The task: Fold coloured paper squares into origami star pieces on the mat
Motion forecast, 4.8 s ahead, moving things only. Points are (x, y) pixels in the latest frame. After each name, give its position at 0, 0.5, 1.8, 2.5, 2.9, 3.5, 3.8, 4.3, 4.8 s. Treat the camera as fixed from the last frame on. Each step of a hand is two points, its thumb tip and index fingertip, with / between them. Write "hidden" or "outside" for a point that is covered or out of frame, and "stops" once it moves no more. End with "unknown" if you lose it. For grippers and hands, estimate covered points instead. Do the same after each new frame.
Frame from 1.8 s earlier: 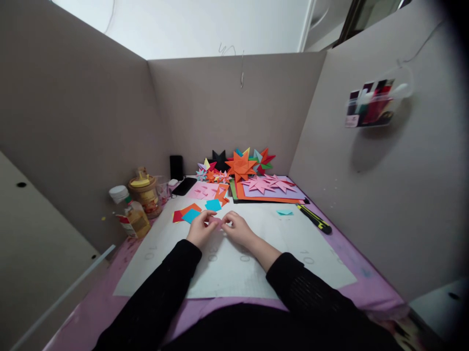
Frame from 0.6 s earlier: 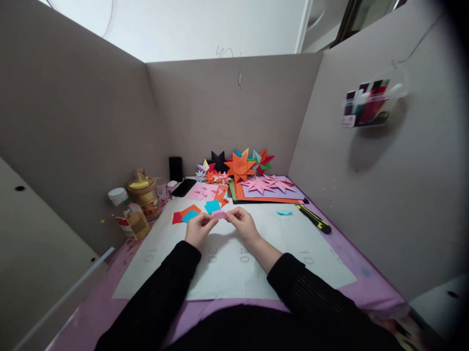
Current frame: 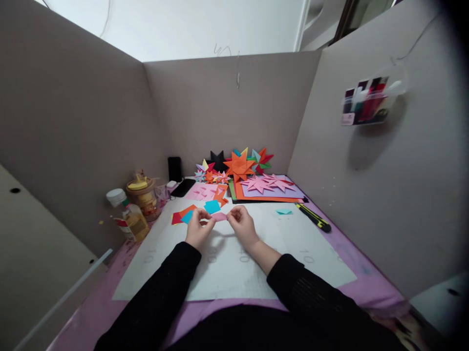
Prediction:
small pink paper square: (219, 217) (221, 222) (221, 228) (220, 226) (220, 226) (218, 221) (223, 224) stops
left hand: (215, 219)/(211, 216) (219, 222)/(218, 226) (218, 223)/(218, 228) (217, 221)/(216, 226) (219, 224)/(218, 228) (209, 216)/(210, 221) (215, 222)/(219, 214) (216, 226)/(224, 218) (216, 228)/(220, 212)
right hand: (229, 216)/(231, 214) (227, 219)/(227, 217) (223, 221)/(223, 224) (222, 226)/(223, 232) (222, 226)/(222, 231) (227, 220)/(225, 220) (225, 220)/(225, 226) (226, 221)/(224, 221) (226, 221)/(225, 220)

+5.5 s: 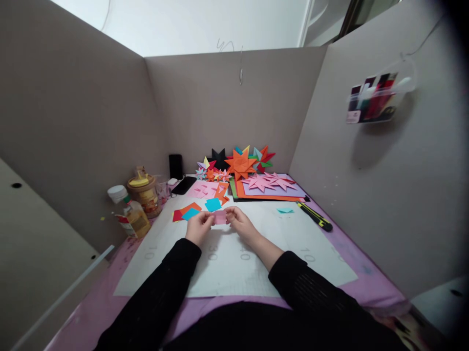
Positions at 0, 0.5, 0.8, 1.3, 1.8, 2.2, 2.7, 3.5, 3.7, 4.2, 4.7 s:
small pink paper square: (221, 217) (223, 223) (216, 219) (222, 226) stops
left hand: (215, 217)/(215, 218) (223, 227)/(220, 224) (219, 225)/(215, 215) (215, 231)/(224, 232) (216, 237)/(227, 239) (215, 240)/(227, 238) (217, 238)/(227, 239) (219, 240)/(227, 238) (221, 239)/(226, 239) (218, 240)/(225, 240) (218, 243)/(227, 236)
right hand: (227, 216)/(225, 213) (229, 218)/(227, 211) (225, 227)/(220, 227) (224, 230)/(222, 232) (228, 228)/(228, 228) (227, 226)/(227, 226) (226, 222)/(226, 223) (224, 221)/(226, 223) (224, 221)/(226, 223) (224, 221)/(225, 222) (228, 214)/(232, 210)

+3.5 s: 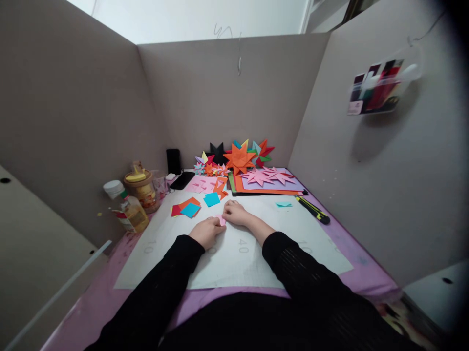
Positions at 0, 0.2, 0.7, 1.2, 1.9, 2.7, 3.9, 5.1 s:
left hand: (217, 234)/(226, 232) (219, 233)/(225, 233) (217, 234)/(224, 233) (217, 237)/(225, 230) (217, 238)/(225, 228) (218, 218)/(221, 219) (213, 223)/(222, 226) (210, 232)/(220, 236)
right hand: (223, 216)/(225, 217) (223, 215)/(225, 217) (223, 215)/(224, 216) (227, 209)/(230, 204) (234, 216)/(225, 212) (231, 225)/(221, 224) (225, 224)/(224, 226) (225, 220)/(225, 222)

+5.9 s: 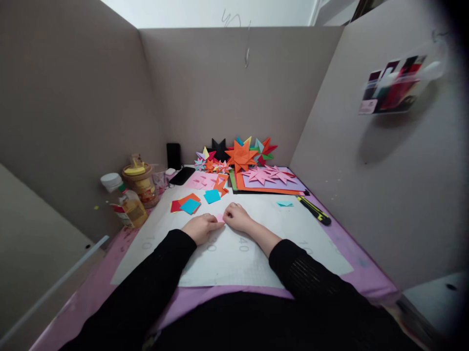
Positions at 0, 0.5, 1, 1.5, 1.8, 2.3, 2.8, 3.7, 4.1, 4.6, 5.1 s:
left hand: (213, 227)/(223, 228) (218, 229)/(223, 230) (218, 229)/(223, 231) (218, 230)/(222, 231) (218, 230)/(223, 231) (213, 229)/(221, 231) (208, 222)/(215, 222) stops
right hand: (225, 217)/(225, 218) (226, 216)/(226, 218) (226, 216)/(226, 218) (231, 223)/(221, 225) (233, 220)/(227, 221) (229, 231)/(220, 229) unknown

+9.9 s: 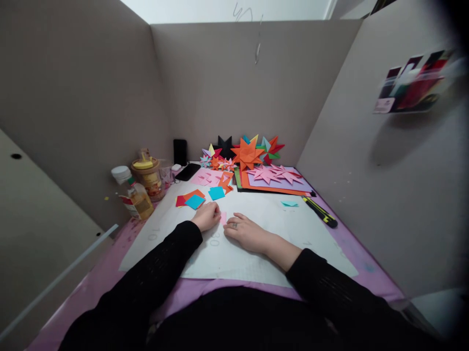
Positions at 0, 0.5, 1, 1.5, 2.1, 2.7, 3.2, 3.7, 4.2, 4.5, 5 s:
small pink paper square: (224, 218) (222, 217) (222, 218) (223, 217) (223, 218) (223, 218) (223, 217) (223, 209) (224, 208) (226, 217) (226, 218)
left hand: (219, 215)/(218, 214) (212, 211)/(215, 209) (221, 219)/(221, 211) (222, 220)/(221, 212) (222, 219)/(222, 213) (221, 218)/(221, 212) (214, 209)/(217, 210) (218, 209)/(218, 212) (222, 208)/(217, 204) (224, 215)/(222, 204) (225, 215)/(221, 209)
right hand: (233, 234)/(225, 236) (235, 237)/(224, 235) (233, 237)/(225, 237) (233, 232)/(228, 233) (231, 232)/(220, 227) (232, 235)/(222, 234) (234, 233)/(223, 229) (229, 214)/(229, 214) (227, 214)/(228, 215) (229, 215)/(231, 219) (233, 218)/(227, 215)

